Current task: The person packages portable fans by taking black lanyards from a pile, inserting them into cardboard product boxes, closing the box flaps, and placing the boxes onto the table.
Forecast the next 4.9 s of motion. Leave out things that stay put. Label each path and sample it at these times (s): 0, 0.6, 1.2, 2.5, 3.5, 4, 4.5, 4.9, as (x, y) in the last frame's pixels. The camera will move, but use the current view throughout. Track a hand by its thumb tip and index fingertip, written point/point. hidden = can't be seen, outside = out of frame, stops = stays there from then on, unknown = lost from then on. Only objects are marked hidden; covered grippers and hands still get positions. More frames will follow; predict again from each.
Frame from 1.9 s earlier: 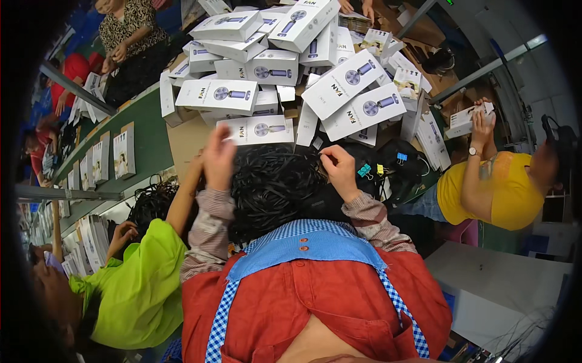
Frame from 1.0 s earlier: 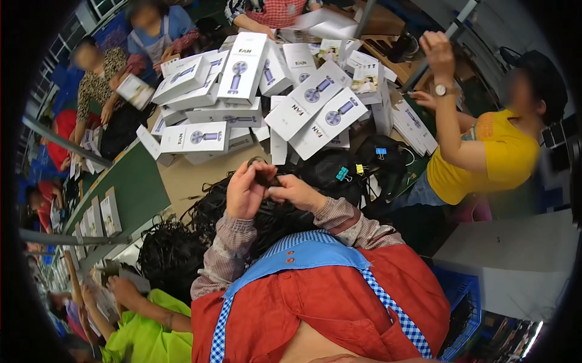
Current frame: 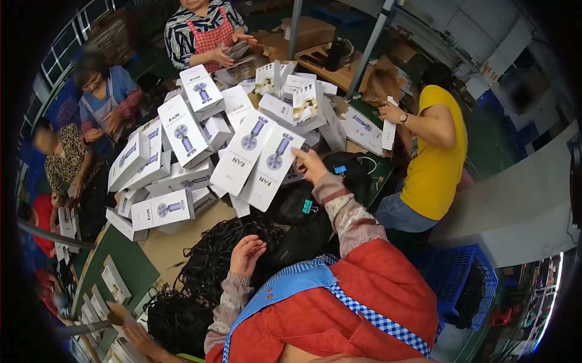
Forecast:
white fan box: (273, 168) (239, 261) (229, 270) (127, 267) (112, 320) stops
black lanyard: (304, 151) (279, 166) (232, 196) hidden hidden hidden hidden hidden
black lanyard: hidden hidden hidden hidden hidden hidden (256, 243) (265, 220)
left hand: (252, 241)/(255, 237) (214, 273)/(229, 264) (247, 281)/(233, 260) (136, 284)/(137, 284) (180, 254)/(172, 248) (215, 253)/(211, 245) (242, 252)/(223, 225) (233, 247)/(242, 248)
right hand: (293, 150)/(295, 151) (264, 278)/(239, 273) (216, 201)/(213, 206) (270, 241)/(267, 238) (269, 226)/(267, 225) (271, 232)/(271, 230) (260, 232)/(259, 232) (300, 168)/(295, 165)

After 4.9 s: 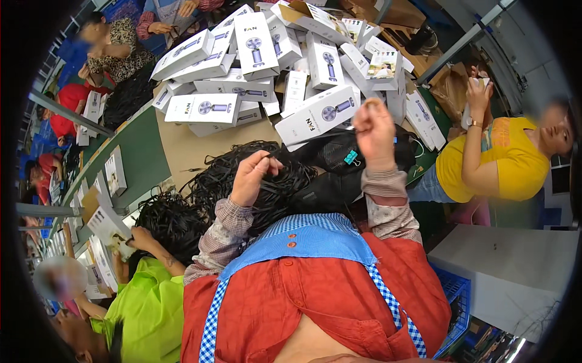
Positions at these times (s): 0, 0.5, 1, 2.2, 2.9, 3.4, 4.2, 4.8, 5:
white fan box: (318, 116) (318, 116) (318, 116) (268, 161) (230, 154) (186, 135) (185, 137) (147, 156) (141, 162)
black lanyard: (314, 142) (282, 158) (287, 151) (262, 155) hidden hidden hidden hidden hidden
left hand: (268, 160)/(276, 164) (255, 150)/(262, 151) (268, 154)/(273, 154) (252, 174)/(253, 165) (196, 153)/(196, 140) (217, 176)/(212, 164) (199, 187)/(192, 178) (168, 189)/(163, 186) (149, 184)/(151, 185)
right hand: (367, 107)/(364, 102) (285, 167)/(283, 171) (303, 157)/(303, 166) (262, 133)/(258, 137) (280, 172)/(268, 159) (245, 165)/(242, 142) (377, 110)/(394, 94) (320, 97)/(334, 77) (315, 95)/(327, 76)

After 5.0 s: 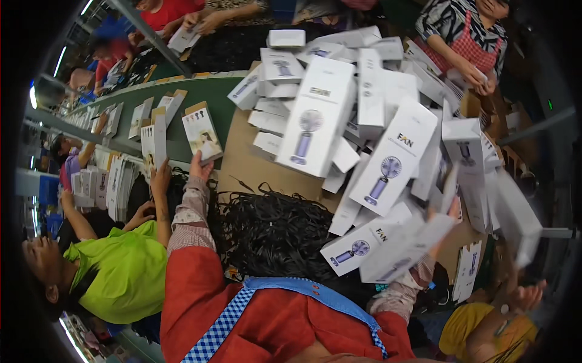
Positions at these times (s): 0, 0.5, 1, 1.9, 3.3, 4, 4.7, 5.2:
white fan box: (202, 132) (194, 112) (194, 112) (194, 112) (194, 112) hidden hidden hidden
white fan box: hidden (455, 189) (323, 159) (258, 198) stops
white fan box: (316, 115) (284, 105) (233, 132) (231, 191) (231, 191) hidden hidden hidden
black lanyard: hidden hidden hidden hidden hidden hidden (349, 288) (343, 270)
left hand: (202, 149)/(204, 148) (235, 137)/(246, 131) (224, 152)/(226, 129) (220, 194)/(209, 181) (238, 218)/(240, 205) (245, 239)/(234, 220) (308, 275)/(310, 284) (308, 258)/(309, 265)
right hand: (415, 208)/(440, 198) (384, 182)/(413, 162) (334, 177)/(329, 141) (353, 255)/(360, 238) (329, 245)/(332, 238) (347, 260)/(342, 247) (408, 317)/(416, 294) (371, 282)/(355, 274)

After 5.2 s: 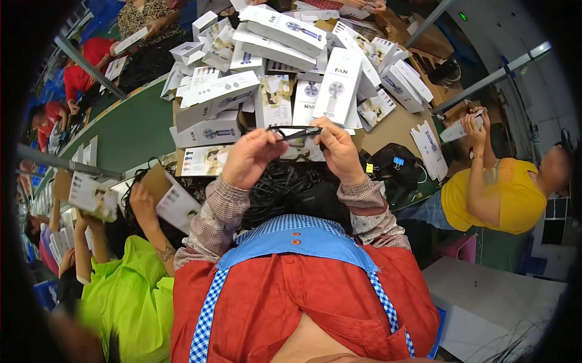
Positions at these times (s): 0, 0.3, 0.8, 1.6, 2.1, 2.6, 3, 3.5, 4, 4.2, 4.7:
black lanyard: (296, 132) (320, 134) (328, 142) (321, 138) (307, 140) (345, 133) (330, 132) (342, 133) (326, 125) (328, 131) (366, 137)
left hand: (266, 135)/(270, 142) (302, 147)/(307, 139) (303, 166)/(308, 172) (278, 159)/(281, 161) (224, 155)/(232, 160) (208, 162)/(209, 160) (297, 157)/(298, 134) (315, 159)/(318, 150) (300, 147)/(303, 148) (284, 141)/(289, 141) (306, 136)/(301, 104)
right hand: (321, 131)/(308, 137) (345, 124)/(334, 133) (359, 122)/(350, 129) (370, 123)/(359, 129) (380, 124)/(370, 127) (381, 110)/(370, 114) (359, 111)/(351, 109) (362, 113)/(348, 115) (361, 121)/(358, 124) (358, 131)/(359, 116) (350, 105)/(346, 85)

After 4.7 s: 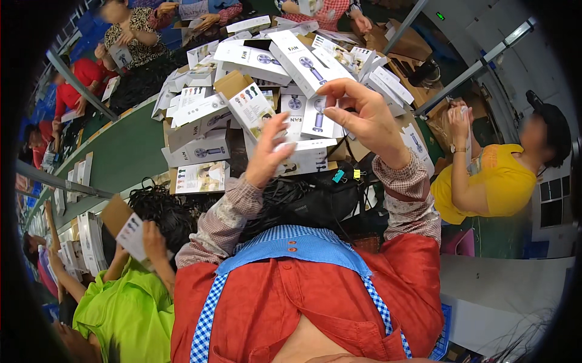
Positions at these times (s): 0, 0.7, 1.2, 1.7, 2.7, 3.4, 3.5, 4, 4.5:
white fan box: (305, 157) (305, 157) (305, 157) (303, 156) (287, 178) (128, 144) (127, 146) (133, 140) (133, 140)
black lanyard: (346, 141) (299, 131) (308, 147) (326, 167) (314, 123) hidden hidden hidden hidden
left hand: (291, 147)/(284, 117) (283, 133)/(288, 146) (284, 152)/(288, 159) (274, 172)/(274, 165) (270, 211)/(268, 192) (141, 179)/(143, 170) (136, 176)/(140, 171) (139, 172)/(132, 181) (164, 167)/(154, 164)
right hand: (328, 113)/(322, 94) (313, 146)/(306, 104) (331, 138)/(326, 146) (320, 166)/(319, 162) (324, 98)/(316, 102) (306, 160)/(302, 159) (305, 167)/(302, 166) (296, 175)/(296, 172) (300, 164)/(300, 161)

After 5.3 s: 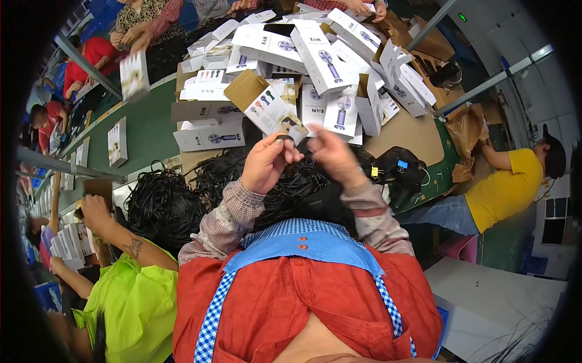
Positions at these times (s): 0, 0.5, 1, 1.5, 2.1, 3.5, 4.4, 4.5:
white fan box: (266, 109) (266, 109) (270, 115) (280, 156) (141, 134) (156, 137) (160, 125) (159, 126)
black lanyard: (296, 145) (308, 144) (322, 130) (282, 115) hidden hidden hidden hidden
left hand: (280, 139)/(289, 145) (270, 152)/(271, 149) (276, 135)/(262, 126) (277, 180)/(266, 160) (146, 148)/(144, 145) (151, 147)/(153, 144) (152, 133)/(154, 132) (152, 133)/(154, 132)
right hand: (317, 153)/(310, 137) (343, 126)/(336, 135) (330, 118)/(327, 130) (288, 87)/(284, 91) (315, 166)/(313, 164) (306, 182)/(307, 181) stops

